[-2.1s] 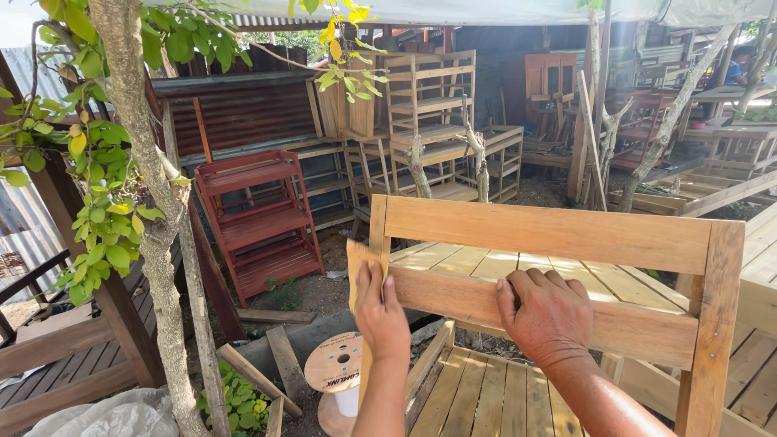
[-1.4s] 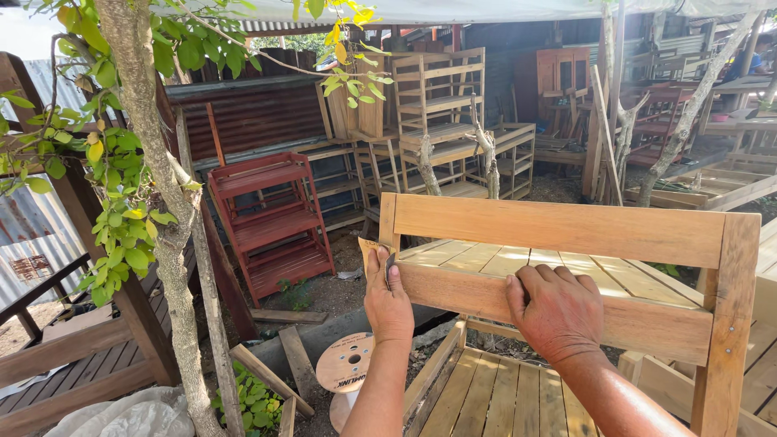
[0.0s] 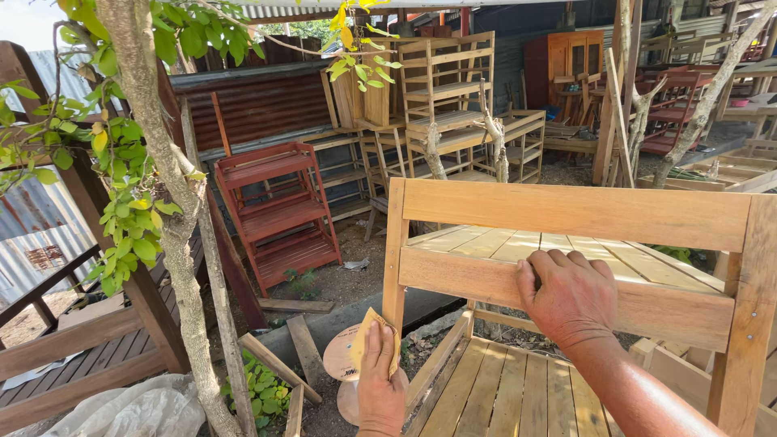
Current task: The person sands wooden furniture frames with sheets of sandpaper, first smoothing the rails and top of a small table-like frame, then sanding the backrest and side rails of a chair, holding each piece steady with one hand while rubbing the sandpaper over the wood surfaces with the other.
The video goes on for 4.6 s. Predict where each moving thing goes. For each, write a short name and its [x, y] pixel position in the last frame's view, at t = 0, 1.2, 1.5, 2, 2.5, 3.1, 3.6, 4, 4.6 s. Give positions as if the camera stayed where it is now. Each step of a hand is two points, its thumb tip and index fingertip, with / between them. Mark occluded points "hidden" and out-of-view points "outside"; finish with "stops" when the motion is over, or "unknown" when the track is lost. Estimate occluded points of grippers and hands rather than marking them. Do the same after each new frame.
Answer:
tan sandpaper sheet: [374, 337] [384, 333] [379, 366] [372, 409] [381, 401] [376, 409] [381, 392] [386, 335] [384, 332]
light wooden furniture frame with slatted panel: [552, 297] [555, 307] [556, 309] [556, 308] [559, 308] [556, 305] [554, 305] [559, 306] [563, 311]
left hand: [393, 354]/[389, 315] [408, 368]/[401, 348] [403, 404]/[396, 383] [396, 436]/[394, 412] [406, 436]/[397, 421] [407, 421]/[397, 401] [402, 427]/[394, 412] [409, 376]/[403, 360] [403, 373]/[403, 354]

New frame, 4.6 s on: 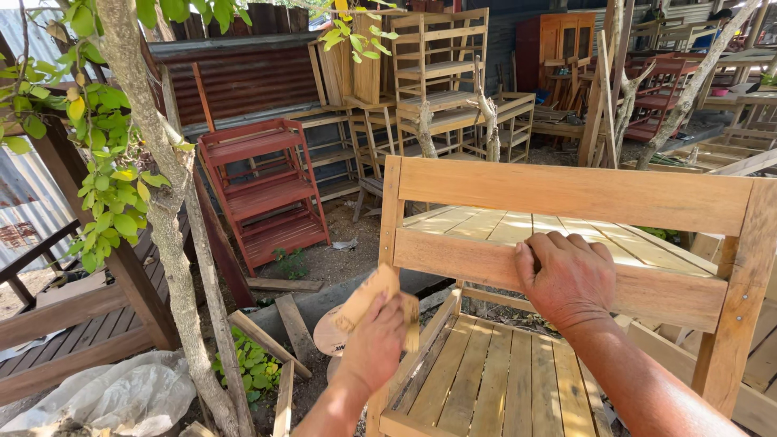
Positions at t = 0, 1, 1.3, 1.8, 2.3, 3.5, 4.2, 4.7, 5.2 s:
tan sandpaper sheet: [378, 303] [373, 284] [373, 376] [377, 290] [378, 298] [397, 283] [408, 236] [408, 273] [428, 207]
light wooden furniture frame with slatted panel: [551, 279] [550, 275] [549, 273] [551, 273] [554, 269] [560, 253] [563, 229] [560, 218] [561, 198]
left hand: [396, 341]/[396, 324] [385, 320]/[394, 310] [392, 389]/[391, 369] [397, 297]/[385, 274] [401, 312]/[386, 289] [416, 296]/[404, 267] [424, 255]/[412, 230] [417, 280]/[408, 256] [434, 210]/[425, 194]
right hand: [523, 245]/[534, 254] [523, 240]/[537, 248] [521, 238]/[534, 247] [524, 238]/[537, 248] [527, 234]/[541, 244] [545, 218]/[555, 231] [544, 199]/[553, 210] [543, 189]/[549, 197] [545, 177]/[554, 184]

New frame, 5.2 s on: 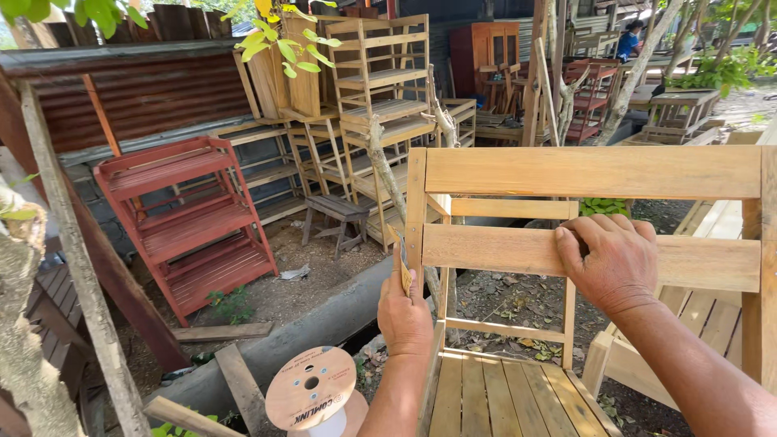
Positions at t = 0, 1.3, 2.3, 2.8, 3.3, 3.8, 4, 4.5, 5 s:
tan sandpaper sheet: [404, 269] [409, 251] [403, 289] [393, 256] [407, 223] [400, 235] [385, 236] [391, 237] [400, 239]
light wooden furniture frame with slatted panel: [583, 257] [561, 227] [551, 229] [550, 229] [544, 229] stops
left hand: [413, 273]/[398, 251] [419, 271]/[395, 241] [427, 308]/[419, 266] [422, 266]/[409, 231] [419, 252]/[418, 215] [425, 245]/[426, 227] [421, 249]/[420, 231] [415, 246]/[420, 233] [418, 257]/[427, 242]
right hand: [560, 230]/[569, 236] [571, 231]/[557, 203] [560, 234]/[551, 205] [560, 236]/[547, 205] stops

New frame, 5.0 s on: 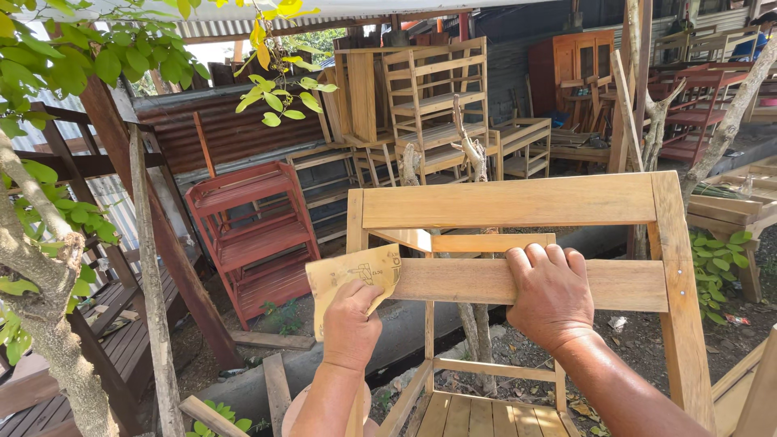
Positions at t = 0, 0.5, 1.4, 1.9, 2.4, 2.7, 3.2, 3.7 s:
tan sandpaper sheet: [350, 282] [350, 280] [337, 269] [330, 256] [360, 292] [360, 394] outside outside
left hand: [369, 301]/[378, 287] [366, 299]/[376, 287] [372, 283]/[378, 265] [362, 260]/[361, 239] [367, 320]/[362, 286] [362, 433]/[360, 385] outside outside

